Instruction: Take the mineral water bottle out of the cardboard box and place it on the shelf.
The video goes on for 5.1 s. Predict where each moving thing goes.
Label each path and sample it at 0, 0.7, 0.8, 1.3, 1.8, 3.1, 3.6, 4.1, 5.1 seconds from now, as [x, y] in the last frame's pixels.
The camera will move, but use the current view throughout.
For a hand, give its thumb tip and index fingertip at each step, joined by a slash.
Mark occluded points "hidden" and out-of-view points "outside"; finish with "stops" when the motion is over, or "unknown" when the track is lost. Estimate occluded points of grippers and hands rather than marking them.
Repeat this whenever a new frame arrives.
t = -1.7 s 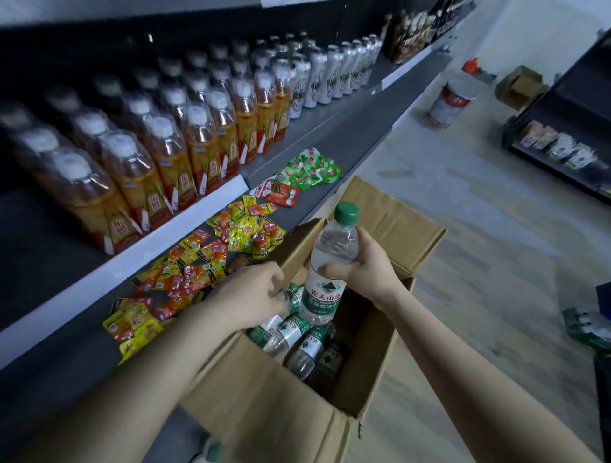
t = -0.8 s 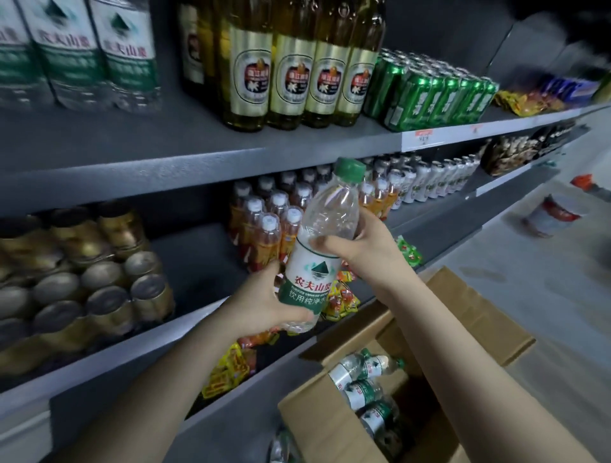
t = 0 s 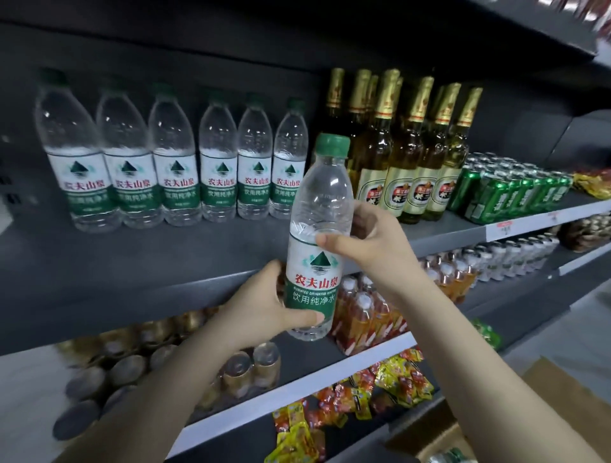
clear water bottle with green cap: [318, 243] [190, 177] [180, 178] [171, 186] [172, 187] [85, 183] [84, 182] [79, 177] [75, 172]
left hand: [327, 323]/[306, 277] [182, 250]/[163, 218] [173, 249]/[156, 218] [167, 249]/[150, 218] [183, 253]/[154, 218] [113, 254]/[67, 221] [109, 253]/[62, 220] [103, 244]/[54, 214] [97, 238]/[49, 209]
right hand: [311, 241]/[321, 212] [172, 176]/[185, 147] [162, 178]/[174, 148] [157, 188]/[169, 158] [169, 198]/[168, 157] [59, 182]/[80, 149] [75, 189]/[95, 138] [76, 188]/[93, 140] [82, 184]/[92, 145]

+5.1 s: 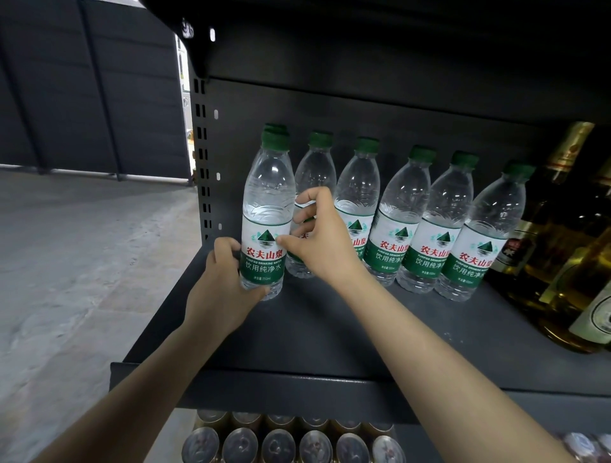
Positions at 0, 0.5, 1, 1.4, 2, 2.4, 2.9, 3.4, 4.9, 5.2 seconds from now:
left hand: [269, 286]/[242, 252] [274, 304]/[274, 300] [348, 344]/[355, 336] [534, 459]/[537, 449] outside outside outside outside outside outside
right hand: [276, 236]/[295, 201] [307, 248]/[315, 222] [390, 316]/[387, 294] [583, 409]/[577, 375] outside outside outside outside outside outside

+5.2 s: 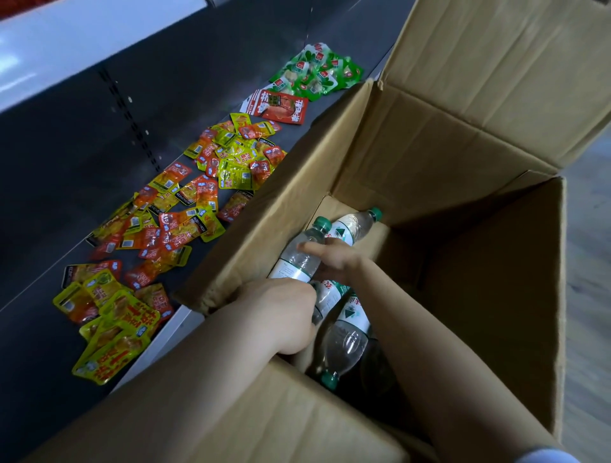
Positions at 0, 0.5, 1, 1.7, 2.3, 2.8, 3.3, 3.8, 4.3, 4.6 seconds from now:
clear water bottle with green cap: [297, 260] [314, 254] [344, 250] [522, 67] hidden hidden hidden hidden hidden hidden
left hand: [315, 306]/[305, 299] [319, 290]/[314, 279] [326, 291]/[313, 281] [408, 293]/[335, 153] unknown
right hand: [290, 248]/[304, 249] [304, 253]/[316, 254] [333, 237]/[350, 227] outside/[498, 4] unknown

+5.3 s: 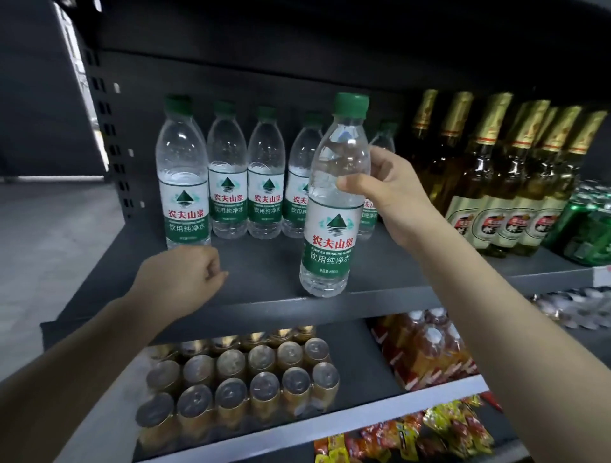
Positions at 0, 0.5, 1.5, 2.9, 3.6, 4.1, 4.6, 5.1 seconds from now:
clear water bottle with green cap: [335, 200] [295, 199] [299, 204] [244, 189] [230, 186] stops
left hand: [228, 264]/[213, 275] [205, 260]/[191, 265] [198, 246]/[164, 223] [187, 244]/[163, 218] [183, 243]/[166, 223] [190, 250]/[178, 231] [211, 264]/[207, 252] [305, 287]/[307, 281]
right hand: [331, 190]/[332, 161] [294, 190]/[292, 164] [297, 265]/[306, 218] [243, 250]/[259, 221] [230, 246]/[247, 222] [237, 247]/[242, 233] [282, 263]/[284, 252] [398, 299]/[396, 289]

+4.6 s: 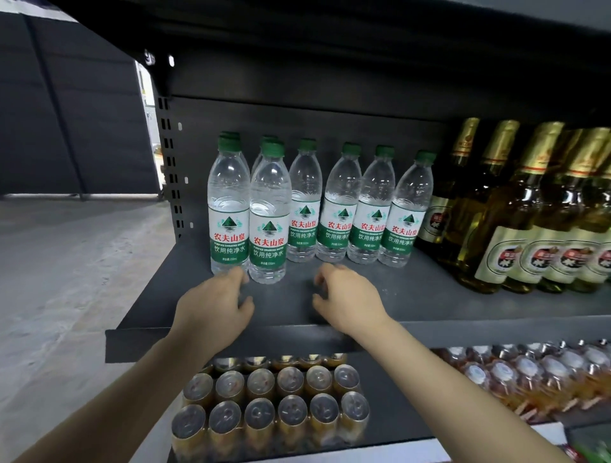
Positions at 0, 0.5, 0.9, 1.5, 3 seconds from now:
left hand: [249, 285]/[246, 273] [337, 314]/[339, 307] [451, 357]/[448, 352] outside outside
right hand: [315, 287]/[317, 276] [433, 332]/[431, 321] [559, 396]/[562, 386] outside outside

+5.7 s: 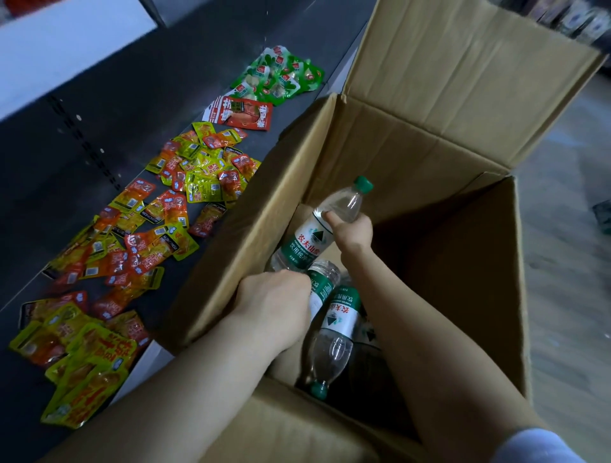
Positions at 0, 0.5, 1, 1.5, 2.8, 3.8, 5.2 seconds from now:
clear water bottle with green cap: [318, 229] [367, 203] [479, 35] hidden hidden hidden hidden
left hand: [309, 291]/[303, 292] [321, 305]/[314, 290] [349, 327]/[268, 204] unknown
right hand: [323, 212]/[336, 213] [358, 194]/[381, 180] [416, 49]/[437, 27] unknown

